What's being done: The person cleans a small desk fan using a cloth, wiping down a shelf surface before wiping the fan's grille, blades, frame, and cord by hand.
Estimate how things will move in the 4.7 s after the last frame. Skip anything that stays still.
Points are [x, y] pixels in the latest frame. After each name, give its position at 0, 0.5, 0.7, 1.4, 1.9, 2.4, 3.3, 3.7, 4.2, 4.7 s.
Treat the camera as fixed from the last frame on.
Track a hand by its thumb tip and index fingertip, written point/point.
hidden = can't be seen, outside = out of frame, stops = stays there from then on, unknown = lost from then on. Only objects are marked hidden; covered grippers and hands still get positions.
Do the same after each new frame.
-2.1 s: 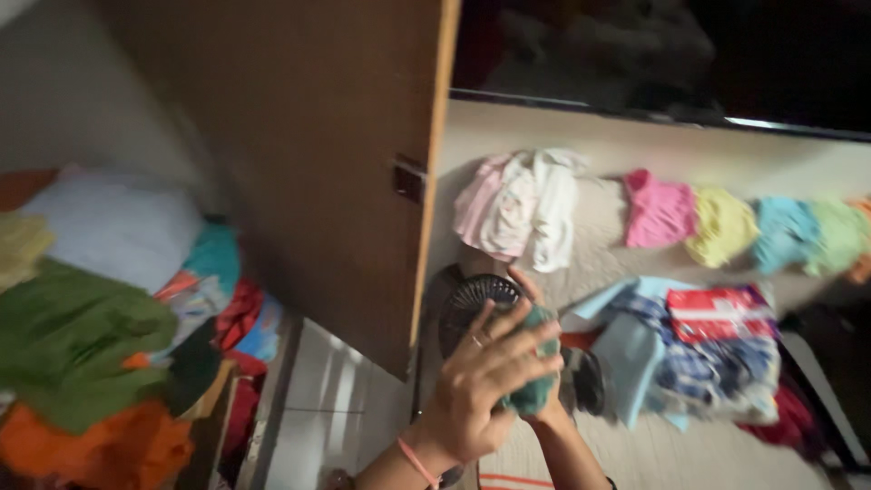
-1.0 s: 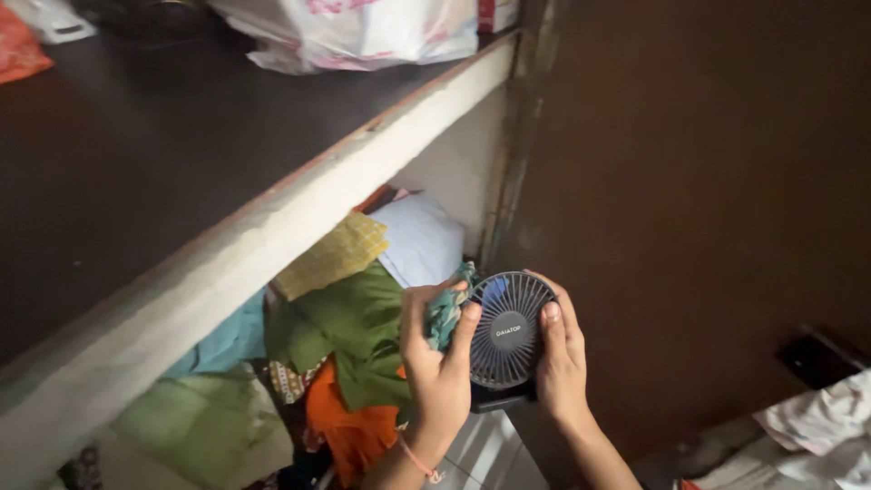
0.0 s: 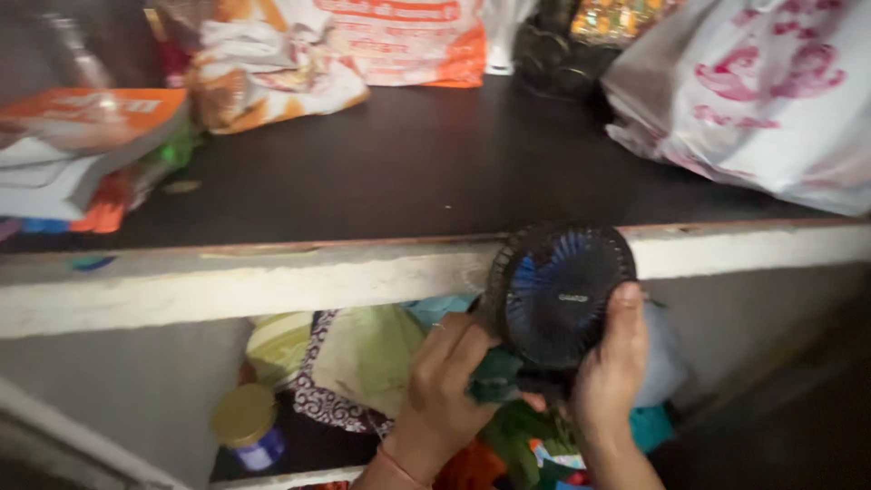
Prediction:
small fan with blue blades: [565, 302] [576, 224] [486, 230] [577, 63] [554, 90] [521, 96] [525, 94] [509, 83] stops
green patterned cloth: [495, 374] [459, 366] [398, 354] [458, 206] [470, 167] [463, 173] [475, 181] [470, 180] [473, 187] [478, 190]
left hand: [538, 389]/[492, 341] [469, 357]/[459, 316] [426, 320]/[426, 353] [491, 174]/[481, 201] [490, 159]/[466, 148] [476, 175]/[456, 160] [486, 182]/[468, 165] [479, 185]/[462, 167] [482, 195]/[467, 171] [485, 201]/[470, 171]
right hand: [641, 290]/[603, 265] [675, 216]/[652, 153] [571, 215]/[545, 166] [607, 107]/[613, 43] [585, 74]/[598, 58] [543, 90]/[551, 75] [528, 154]/[517, 152] [503, 132]/[503, 125] [485, 139]/[496, 133] [487, 137]/[499, 123]

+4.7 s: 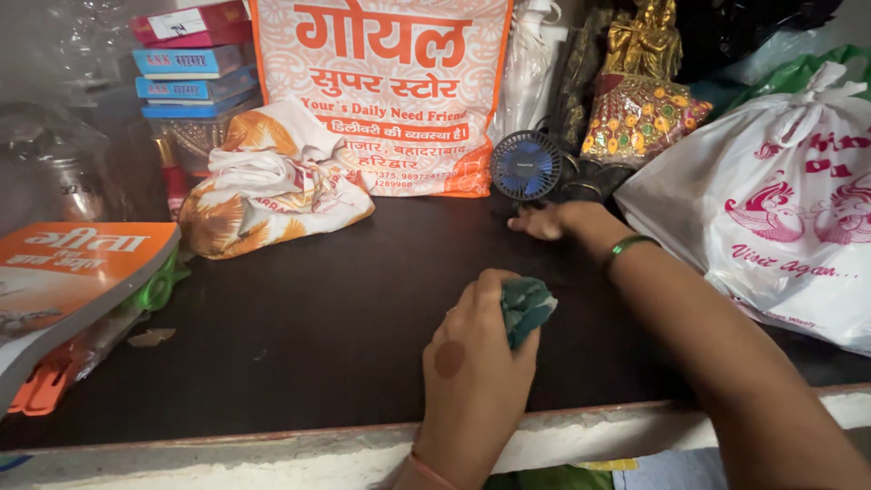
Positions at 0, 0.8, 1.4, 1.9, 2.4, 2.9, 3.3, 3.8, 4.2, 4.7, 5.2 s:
small fan with blue blades: [525, 169] [521, 165] [520, 165] [521, 161] [521, 167] [510, 170] [509, 170] [522, 148] [516, 150] stops
green patterned cloth: [525, 308] [530, 306] [522, 305] [519, 309] [513, 307] [506, 308] [505, 306] [509, 307] [512, 312] [520, 319] [530, 314]
left hand: [534, 320]/[515, 286] [540, 321]/[518, 286] [531, 318]/[511, 283] [528, 325]/[510, 292] [523, 324]/[505, 290] [518, 315]/[502, 288] [517, 314]/[499, 290] [520, 318]/[502, 289] [523, 323]/[501, 286] [529, 337]/[506, 288] [536, 332]/[515, 288]
right hand: [507, 222]/[517, 206] [501, 211]/[514, 205] [536, 188]/[523, 162] [527, 176]/[528, 147] [525, 178]/[545, 137] [511, 186]/[537, 128] [511, 192]/[532, 130] [523, 161]/[554, 114] [519, 162]/[546, 121] [509, 165]/[534, 121] [518, 187]/[538, 128]

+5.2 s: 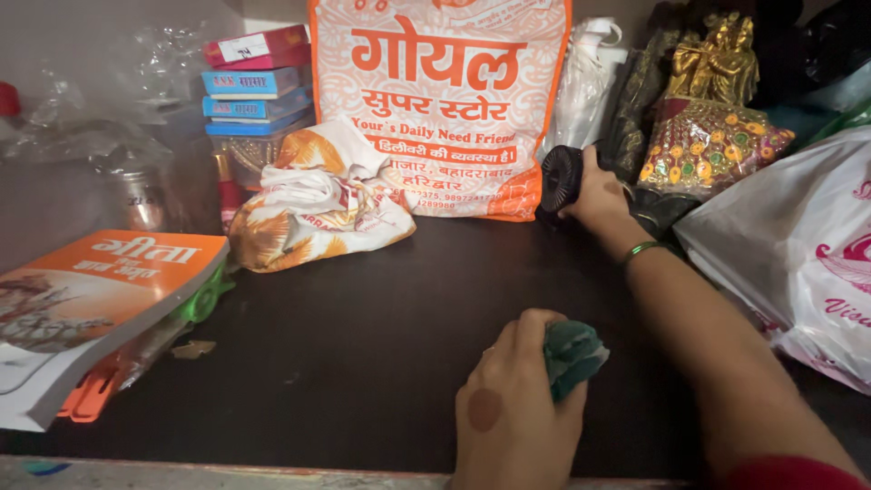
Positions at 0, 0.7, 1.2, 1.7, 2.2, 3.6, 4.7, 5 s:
small fan with blue blades: [559, 180] [579, 186] [579, 186] hidden hidden hidden hidden hidden
green patterned cloth: [573, 355] [588, 355] outside outside hidden hidden hidden hidden
left hand: [579, 375]/[558, 327] [597, 371]/[577, 332] outside unknown
right hand: [561, 217]/[584, 159] [631, 188]/[641, 166] outside unknown

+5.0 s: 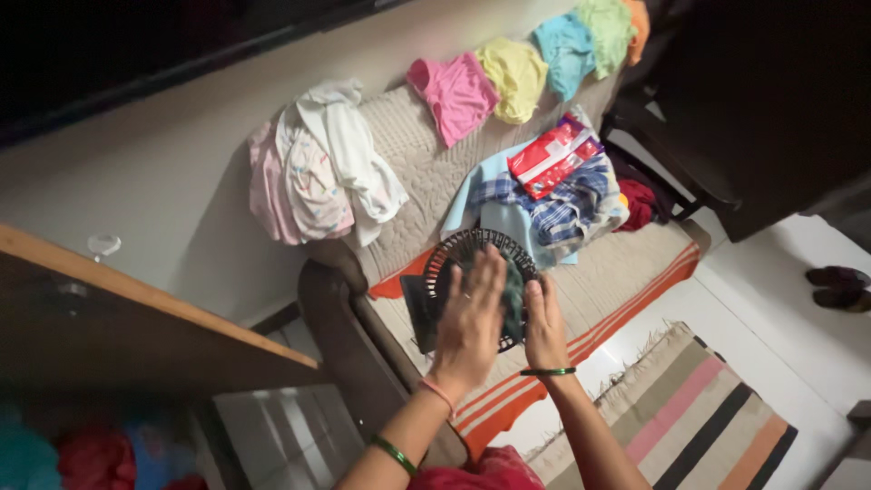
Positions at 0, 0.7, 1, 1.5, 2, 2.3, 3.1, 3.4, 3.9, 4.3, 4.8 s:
green patterned cloth: [509, 297] [492, 361] [481, 331] [486, 386] [507, 328] [464, 407] [429, 309] [423, 312] [427, 313] [410, 289] [412, 309]
larger black desk fan: [474, 291] [472, 326] [474, 343] [491, 331] [489, 334] [500, 334] [520, 368] [522, 367] [520, 345] [491, 373] [491, 363]
left hand: [498, 302]/[494, 252] [470, 379]/[492, 336] [455, 354]/[479, 314] [454, 385]/[492, 348] [481, 363]/[520, 329] [432, 410]/[464, 388] [428, 329]/[420, 287] [422, 333]/[416, 294] [422, 331]/[424, 300] [425, 315]/[422, 298] [430, 359]/[425, 340]
right hand: [536, 286]/[532, 271] [543, 318]/[521, 310] [532, 321]/[519, 313] [546, 307]/[526, 304] [552, 310]/[524, 295] [562, 309]/[535, 296] [566, 332]/[563, 315] [575, 338]/[565, 320] [589, 340]/[561, 326] [563, 357]/[535, 341] [561, 364]/[537, 347]

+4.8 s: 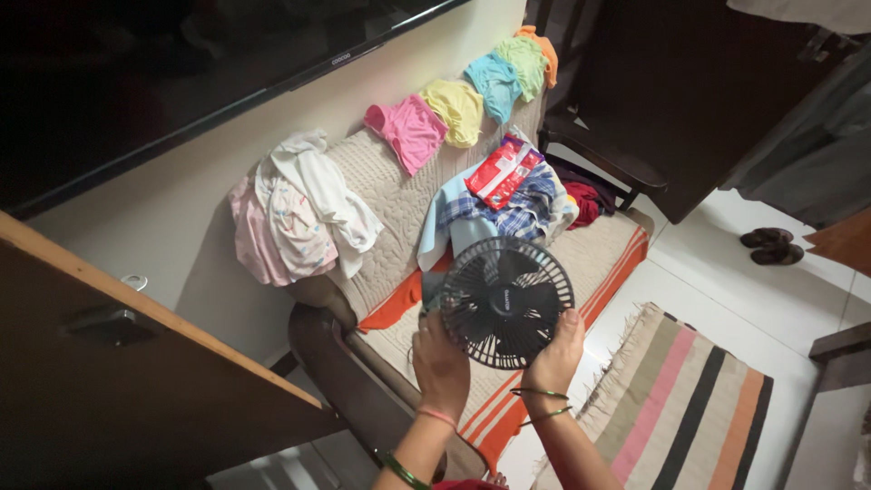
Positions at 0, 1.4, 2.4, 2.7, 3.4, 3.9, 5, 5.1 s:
green patterned cloth: [434, 291] [451, 294] [443, 295] [449, 308] [464, 342] [475, 340] hidden hidden
larger black desk fan: [505, 304] [514, 278] [535, 292] [517, 289] [477, 257] [518, 265] [517, 296] [531, 283]
left hand: [459, 333]/[450, 316] [455, 318]/[450, 305] [441, 273]/[440, 271] [454, 314]/[453, 300] [461, 315]/[460, 304] [470, 315]/[462, 301] [474, 301]/[481, 283] [482, 306]/[488, 293]
right hand: [579, 314]/[555, 306] [578, 290]/[566, 289] [610, 251]/[586, 252] [578, 245]/[557, 246] [552, 308]/[535, 297] [509, 313]/[504, 303] [513, 309]/[510, 292] [503, 313]/[495, 310]

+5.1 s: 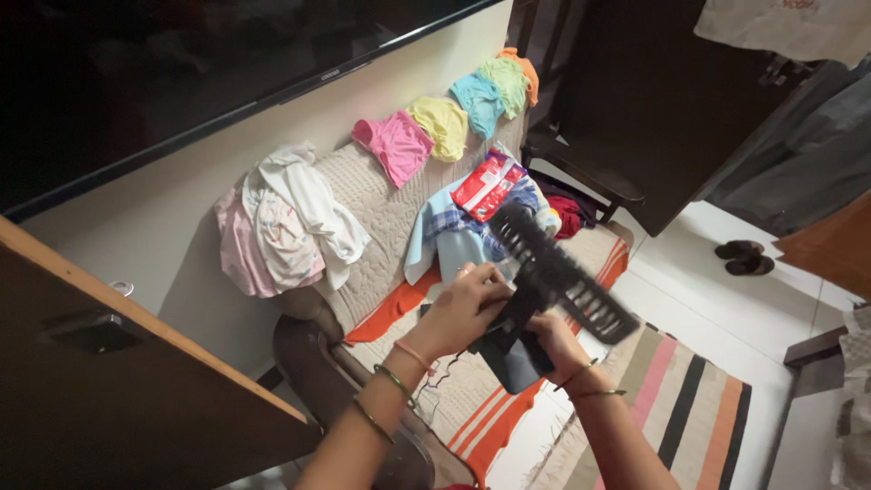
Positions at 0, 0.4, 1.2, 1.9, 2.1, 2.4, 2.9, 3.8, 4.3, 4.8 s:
green patterned cloth: hidden [487, 299] [487, 306] [443, 296] [499, 321] [491, 354] [450, 341] [506, 359] [508, 350] [495, 349]
larger black desk fan: [548, 286] [550, 271] [570, 261] [601, 270] [567, 279] [543, 293] [548, 276] [561, 279] [553, 274] [543, 271]
left hand: [497, 305]/[504, 292] [487, 310]/[494, 294] [478, 307]/[483, 286] [440, 289]/[454, 280] [483, 305]/[498, 294] [498, 320]/[508, 310] [453, 330]/[463, 331] [512, 331]/[513, 310] [508, 329]/[512, 310] [495, 319]/[500, 302]
right hand: [518, 315]/[510, 312] [523, 304]/[518, 302] [550, 289]/[549, 282] [545, 306]/[535, 302] [530, 315]/[516, 311] [530, 330]/[520, 329] [535, 323]/[526, 330] [540, 314]/[527, 315] [541, 312]/[531, 314] [537, 312]/[522, 307]

